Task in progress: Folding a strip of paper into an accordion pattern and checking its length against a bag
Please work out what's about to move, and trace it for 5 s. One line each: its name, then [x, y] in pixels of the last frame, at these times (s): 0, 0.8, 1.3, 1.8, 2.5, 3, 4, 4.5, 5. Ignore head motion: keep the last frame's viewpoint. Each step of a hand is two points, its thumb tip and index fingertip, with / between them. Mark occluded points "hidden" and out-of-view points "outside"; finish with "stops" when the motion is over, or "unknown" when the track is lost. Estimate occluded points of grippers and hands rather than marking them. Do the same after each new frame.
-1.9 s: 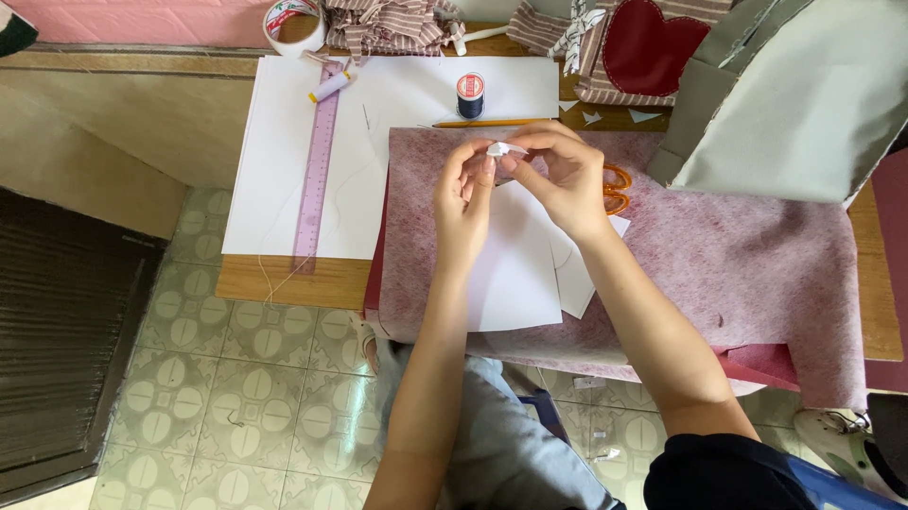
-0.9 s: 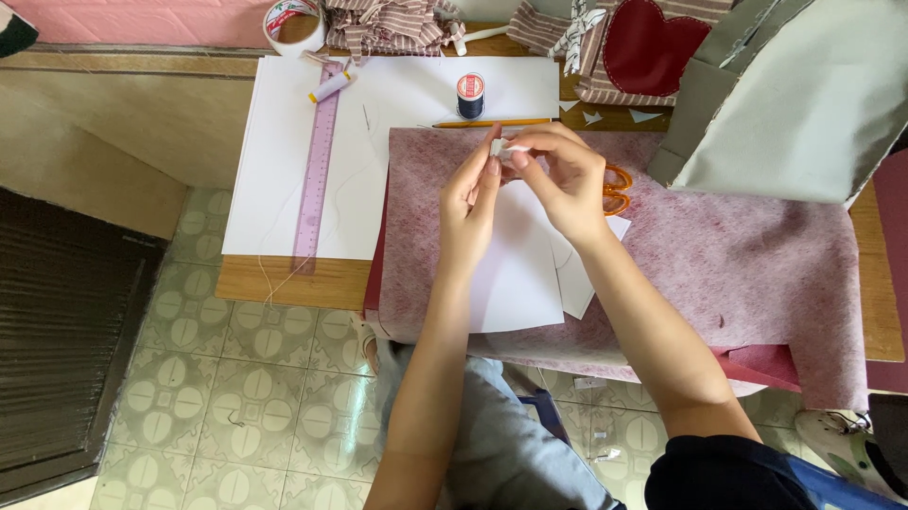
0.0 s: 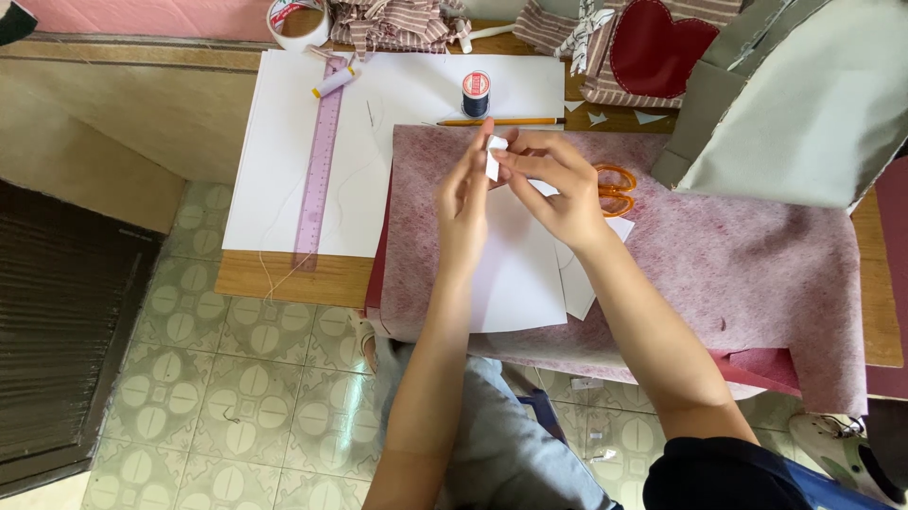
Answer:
left hand: [481, 159]/[483, 120] [504, 167]/[503, 143] [486, 161]/[499, 137] [496, 164]/[496, 143] [485, 158]/[501, 154] [509, 169]/[496, 134] [503, 169]/[503, 141] [497, 163]/[511, 132] [474, 157]/[479, 125]
right hand: [505, 168]/[498, 153] [504, 169]/[512, 150] [510, 165]/[509, 153] [509, 163]/[513, 146] [507, 161]/[503, 153] [514, 165]/[510, 153] [504, 169]/[500, 163] [513, 165]/[505, 154] [522, 147]/[520, 136]

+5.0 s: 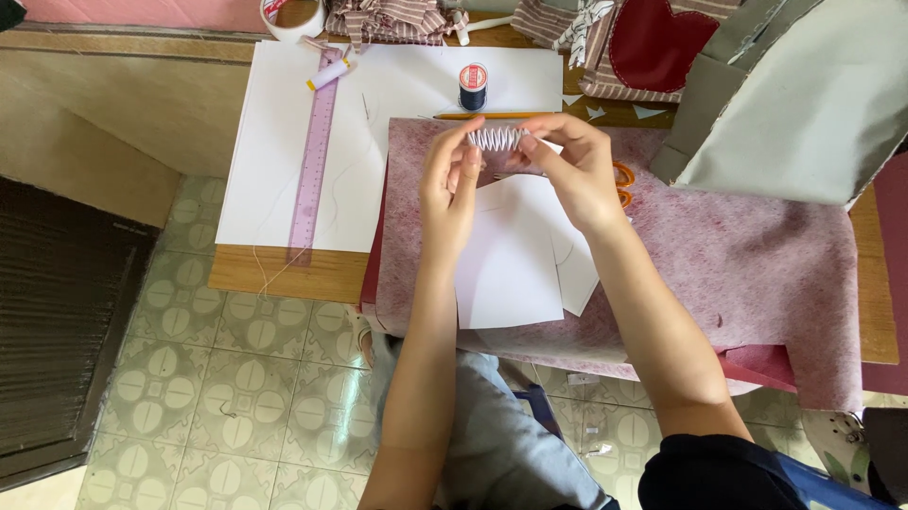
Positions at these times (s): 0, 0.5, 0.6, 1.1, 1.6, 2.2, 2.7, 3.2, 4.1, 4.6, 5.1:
white accordion-folded paper strip: [497, 139] [499, 133] [504, 134] [506, 140] [499, 139] [499, 140] [496, 141] [504, 135] [509, 138] [503, 139] [535, 127]
left hand: [472, 149]/[478, 117] [461, 151]/[465, 116] [480, 153]/[483, 115] [490, 160]/[482, 129] [468, 156]/[462, 129] [461, 161]/[447, 133] [460, 159]/[449, 134] [457, 158]/[448, 138] [463, 162]/[452, 136] [439, 150]/[442, 144] [480, 163]/[482, 148]
right hand: [522, 140]/[519, 129] [538, 129]/[533, 119] [531, 133]/[529, 121] [516, 151]/[525, 122] [528, 138]/[537, 117] [533, 136]/[543, 117] [528, 135]/[538, 120] [546, 121]/[556, 109] [552, 116]/[546, 116] [544, 120]/[548, 131] [574, 99]/[573, 99]

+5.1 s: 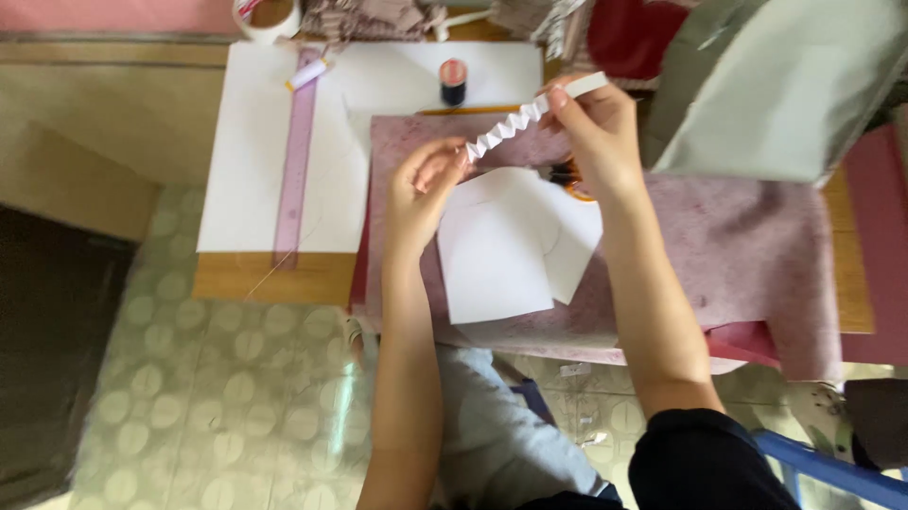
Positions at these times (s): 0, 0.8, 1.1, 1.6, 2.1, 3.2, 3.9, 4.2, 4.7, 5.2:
white accordion-folded paper strip: [516, 122] [853, 104] [850, 100] [802, 200] [688, 222] [508, 177] [520, 159] [528, 160] [522, 158] [474, 190]
left hand: [464, 159]/[465, 144] [518, 171]/[527, 169] [513, 169]/[521, 166] [515, 167]/[523, 168] [519, 178]/[528, 174] [480, 191]/[478, 172] [489, 176]/[488, 153] [478, 170]/[479, 152] [474, 163]/[469, 144] [485, 165]/[480, 150]
right hand: [554, 92]/[552, 92] [867, 51]/[905, 55] [862, 73]/outside [853, 107]/outside [703, 249]/[740, 211] [557, 162]/[551, 162] [555, 159]/[549, 147] [563, 153]/[566, 140] [565, 163]/[570, 151] [836, 13]/outside

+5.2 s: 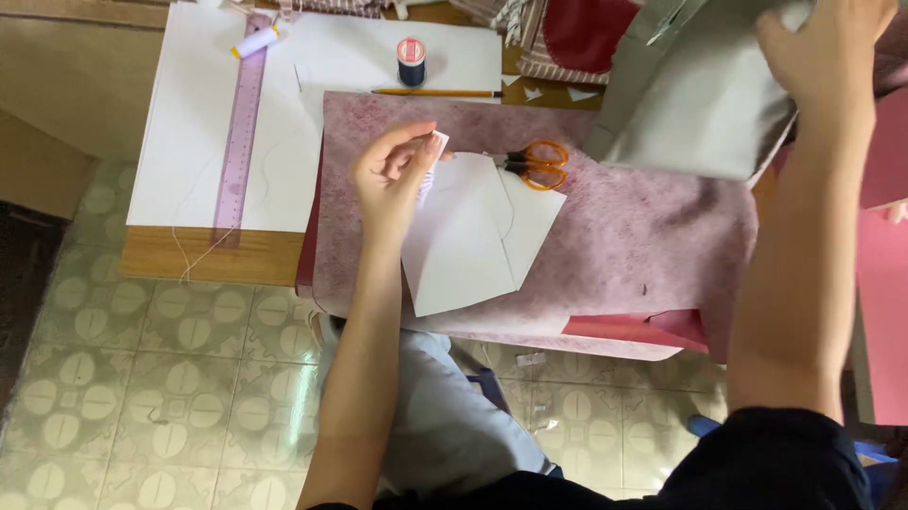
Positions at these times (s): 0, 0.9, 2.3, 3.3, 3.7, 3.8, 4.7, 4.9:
white accordion-folded paper strip: [428, 173] [639, 160] [543, 261] [573, 314] [518, 329] [509, 351] [583, 417] [600, 386]
small grey-green backpack: [698, 88] [770, 181] [704, 222] [733, 203] [687, 222] [680, 272] [680, 236] [677, 224]
left hand: [439, 146]/[434, 130] [764, 167]/[758, 147] [620, 234]/[621, 225] [600, 308]/[604, 290] [538, 317]/[542, 295] [533, 324]/[537, 304] [614, 379]/[629, 355] [631, 359]/[643, 339]
right hand: [769, 23]/outside [858, 89]/[864, 118] outside/[814, 121] [823, 251]/[895, 245] [814, 247]/[829, 214] [795, 238]/[794, 207] [740, 134]/[660, 135] [724, 96]/[623, 119]

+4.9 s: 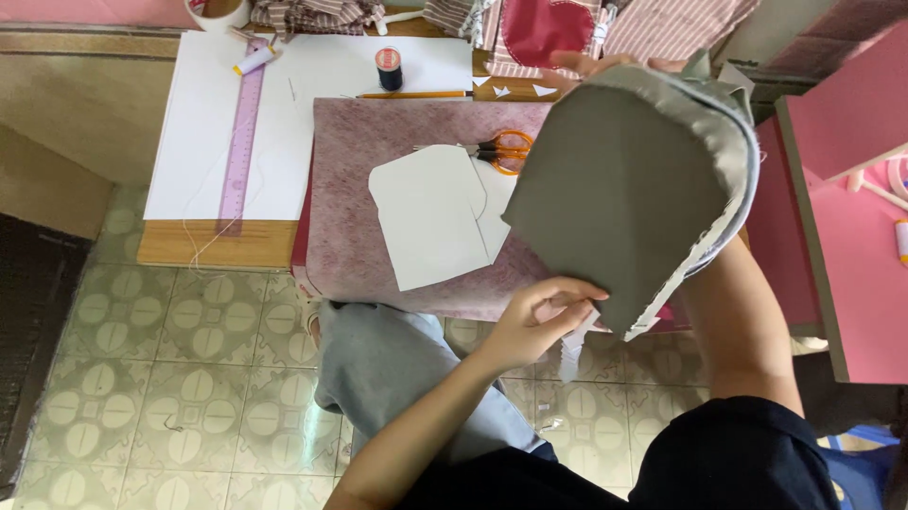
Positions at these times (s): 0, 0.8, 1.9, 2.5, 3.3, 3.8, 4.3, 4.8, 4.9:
white accordion-folded paper strip: [573, 347] [583, 301] [556, 209] [523, 196] [549, 208] [532, 192] [475, 177] [469, 185] [466, 186]
small grey-green backpack: [636, 195] [603, 209] [624, 199] [620, 201] [633, 201] [629, 197] stops
left hand: [590, 310]/[600, 292] [598, 278]/[608, 276] [559, 215]/[550, 209] [518, 197]/[535, 182] [561, 212]/[576, 194] [539, 195]/[556, 183] [533, 218]/[541, 233] [526, 215]/[555, 232] [533, 216]/[558, 225]
right hand: [657, 74]/[577, 103] [579, 235]/[592, 175] [604, 198]/[598, 185] [567, 218]/[558, 208] [648, 203]/[644, 168] [646, 203]/[675, 165] [643, 202]/[653, 197] [646, 191]/[653, 191] [645, 196]/[653, 187]

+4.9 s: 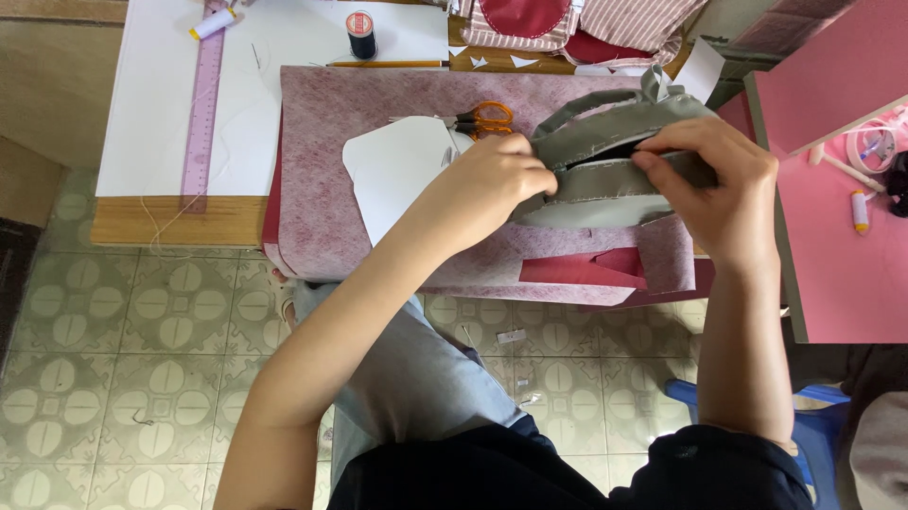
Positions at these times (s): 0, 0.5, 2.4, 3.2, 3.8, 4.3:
white accordion-folded paper strip: [453, 153] [497, 199] [408, 210] [423, 133] [434, 110] [431, 119]
small grey-green backpack: [617, 163] [647, 160] hidden [592, 69] stops
left hand: [522, 184]/[548, 193] [506, 202]/[514, 190] [387, 172]/[405, 168] [404, 115]/[412, 93] [420, 136]/[423, 128] [428, 149]/[417, 126]
right hand: [638, 158]/[646, 149] [714, 200]/[750, 152] unknown

